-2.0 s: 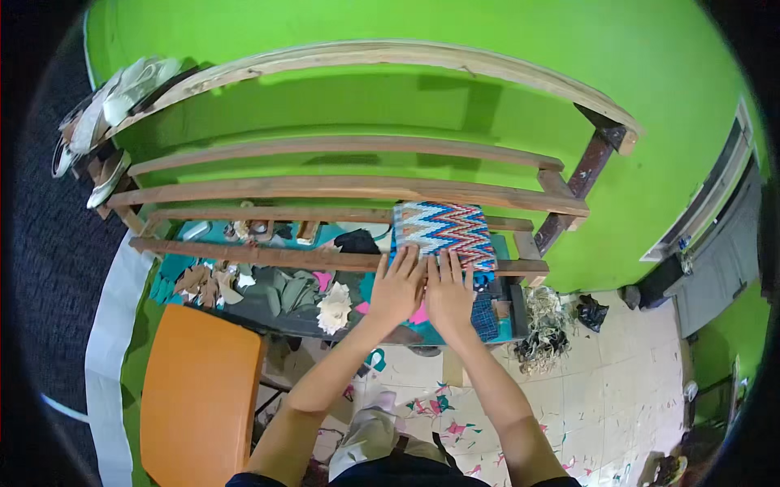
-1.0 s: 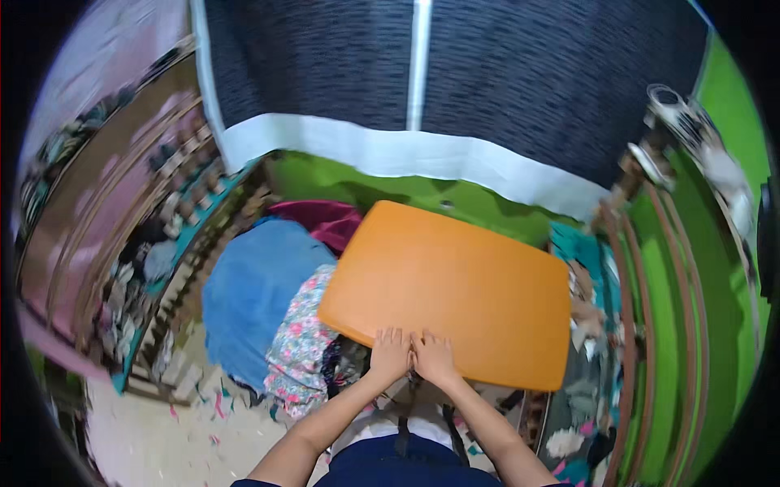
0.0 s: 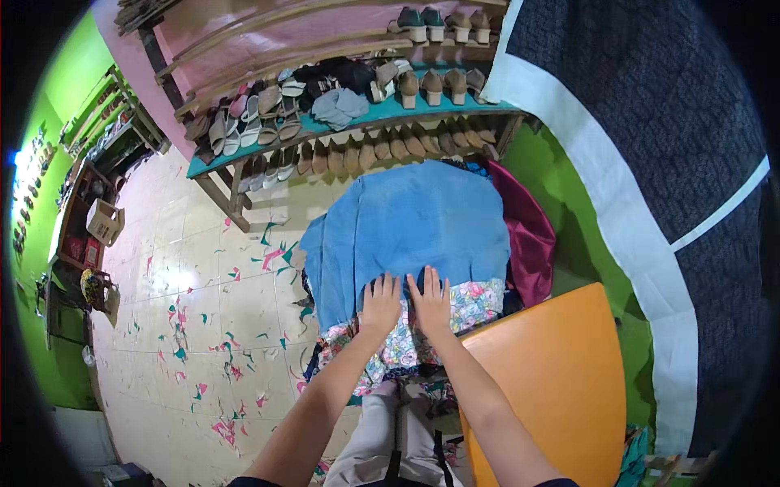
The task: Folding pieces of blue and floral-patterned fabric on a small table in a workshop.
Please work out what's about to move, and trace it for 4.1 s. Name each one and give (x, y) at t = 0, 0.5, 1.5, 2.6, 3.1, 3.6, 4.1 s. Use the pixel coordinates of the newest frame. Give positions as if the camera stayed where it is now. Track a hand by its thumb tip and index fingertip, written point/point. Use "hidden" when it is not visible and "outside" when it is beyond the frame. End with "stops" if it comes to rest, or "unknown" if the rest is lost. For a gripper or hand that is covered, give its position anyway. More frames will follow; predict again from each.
blue denim fabric: (408, 234) (403, 230) (443, 263) (501, 353) (509, 373) (534, 422) (533, 431)
left hand: (398, 303)/(395, 281) (399, 274)/(404, 252) (416, 347)/(416, 315) (459, 333)/(447, 303) (471, 353)/(461, 322) (498, 428)/(501, 398) (499, 442)/(505, 419)
right hand: (418, 299)/(416, 273) (453, 267)/(472, 261) (534, 223)/(526, 219) (563, 418)/(557, 403) (557, 447)/(555, 443) (573, 486)/(575, 485) outside

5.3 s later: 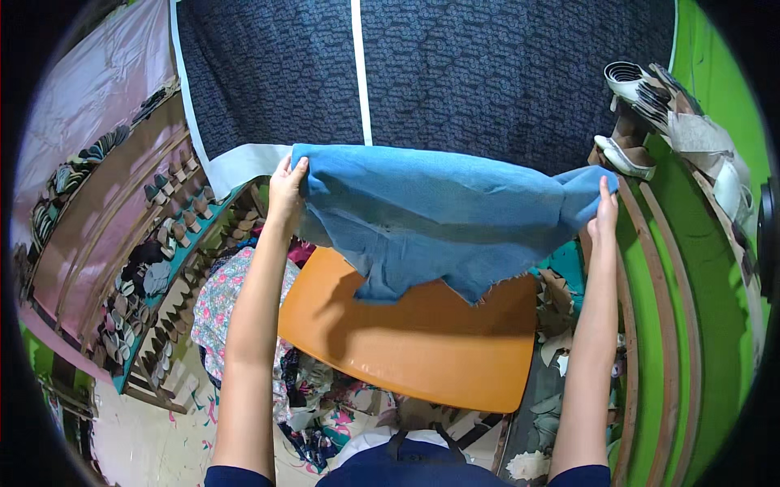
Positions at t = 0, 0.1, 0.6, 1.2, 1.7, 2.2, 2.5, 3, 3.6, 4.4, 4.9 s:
blue denim fabric: (445, 219) (452, 223) (423, 237) (411, 314) (397, 347) (408, 446) (393, 454) (395, 425) (431, 329) (435, 286) (425, 322)
left hand: (306, 158)/(309, 150) (312, 163)/(315, 160) (264, 146)/(262, 142) (299, 249)/(291, 237) (252, 329)/(242, 299) (195, 372)/(171, 315) (229, 353)/(226, 321) (254, 346)/(263, 358) (322, 250)/(317, 242) (358, 211)/(355, 207) (340, 317)/(348, 308)
right hand: (606, 176)/(596, 174) (607, 184)/(599, 183) (560, 205)/(558, 197) (522, 288)/(529, 285) (570, 330)/(559, 329) (668, 365)/(655, 367) (640, 370)/(631, 376) (623, 359)/(620, 351) (571, 269)/(573, 255) (555, 234)/(556, 226) (566, 307)/(563, 301)

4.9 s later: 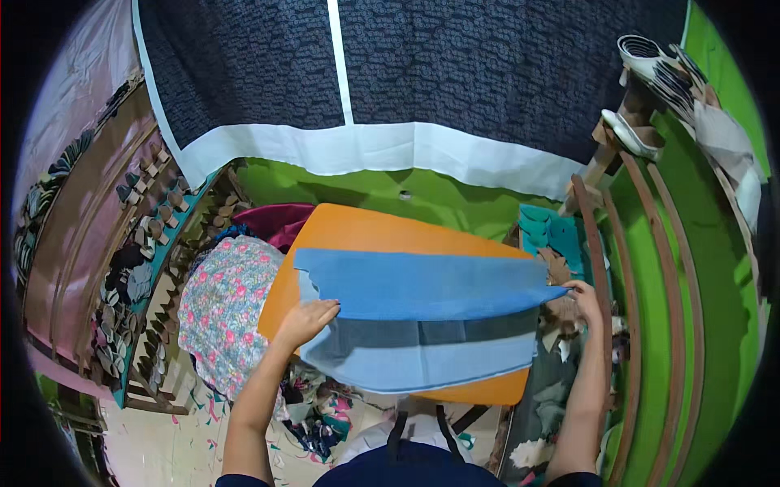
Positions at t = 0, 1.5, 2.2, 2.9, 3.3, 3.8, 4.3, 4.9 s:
blue denim fabric: (420, 317) (427, 329) (427, 329) (416, 318) (390, 306) (389, 308) (379, 310) (386, 336)
left hand: (327, 318)/(335, 308) (394, 384)/(392, 360) (341, 302)/(336, 279) (327, 272)/(323, 265) (291, 279)/(284, 270) (284, 288)/(286, 277) (291, 294)/(295, 285) (311, 324)/(312, 336)
right hand: (568, 294)/(565, 287) (465, 370)/(475, 350) (351, 391)/(338, 368) (348, 372)/(337, 354) (331, 369)/(320, 352) (327, 373)/(310, 362) (313, 368)/(308, 353) (369, 419)/(367, 403)

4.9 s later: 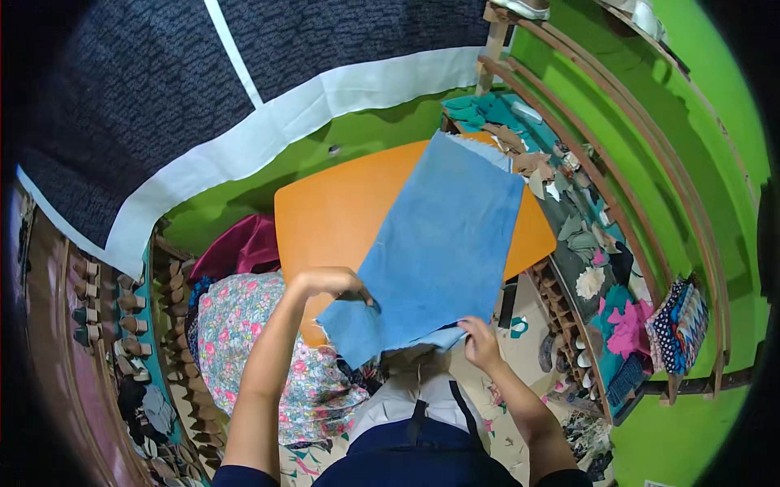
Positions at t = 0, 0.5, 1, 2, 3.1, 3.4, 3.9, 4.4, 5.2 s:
blue denim fabric: (436, 250) (463, 212) (460, 184) (456, 192) (458, 205) (458, 205) (458, 205) (458, 205) (479, 240)
left hand: (363, 292)/(369, 305) (416, 182)/(419, 182) (425, 124)/(422, 125) (401, 181)/(395, 191) (417, 186)/(409, 176) (377, 188)/(364, 183) (463, 283)/(465, 263) (439, 281)/(434, 260) (460, 293)/(449, 282)
right hand: (469, 336)/(460, 323) (509, 235)/(509, 223) (504, 165)/(504, 154) (500, 175)/(507, 170) (456, 185)/(453, 171) (480, 182)/(481, 168) (493, 259)/(483, 234) (512, 254)/(501, 239) (537, 247)/(524, 247)

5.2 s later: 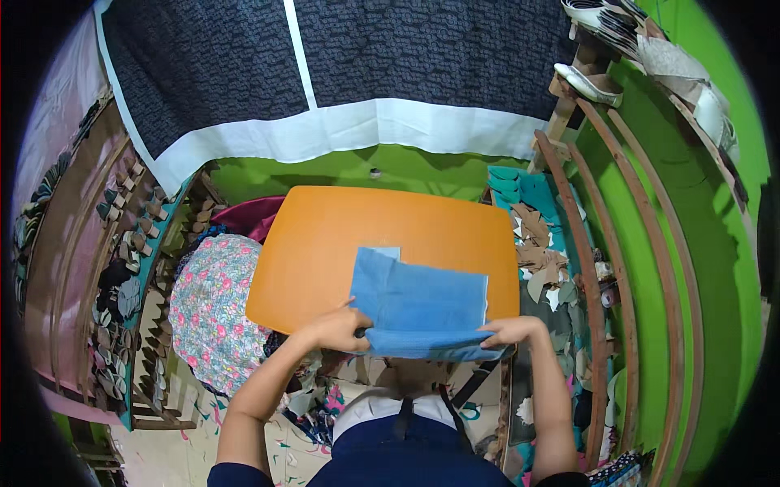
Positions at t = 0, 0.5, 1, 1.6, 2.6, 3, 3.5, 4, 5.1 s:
blue denim fabric: (420, 310) (426, 290) (419, 295) (422, 293) (405, 282) (409, 277) (409, 277) (411, 282) (413, 284)
left hand: (365, 345)/(369, 331) (384, 254)/(378, 245) (403, 302)/(402, 283) (359, 281)/(352, 289) (355, 288)/(353, 293) (376, 281)/(364, 270) (422, 336)/(421, 309) (350, 320)/(346, 319) (384, 329)/(383, 304)
right hand: (481, 346)/(471, 340) (476, 266)/(476, 260) (428, 301)/(429, 283) (479, 266)/(485, 264) (383, 254)/(385, 248) (413, 262)/(415, 246) (455, 265)/(457, 247) (405, 302)/(399, 292) (416, 335)/(407, 305)

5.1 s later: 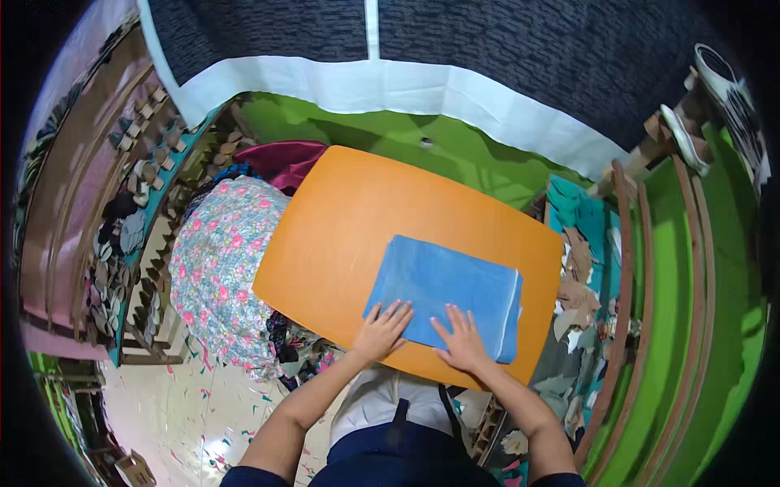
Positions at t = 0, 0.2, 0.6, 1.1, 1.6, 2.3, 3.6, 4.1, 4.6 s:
blue denim fabric: (446, 297) (446, 297) (455, 279) (440, 281) (439, 280) (439, 280) (459, 289) (446, 271) (440, 279)
left hand: (404, 337)/(410, 311) (399, 329)/(410, 307) (410, 299)/(412, 282) (385, 293)/(381, 283) (373, 336)/(395, 308) (399, 355)/(420, 331) (419, 301)/(421, 290) (411, 263)/(402, 267) (427, 279)/(416, 255)
right hand: (435, 350)/(435, 317) (468, 346)/(465, 323) (525, 303)/(529, 289) (464, 215)/(463, 199) (390, 355)/(402, 313) (450, 357)/(437, 334) (492, 322)/(501, 286) (487, 277)/(482, 274) (453, 276)/(459, 255)

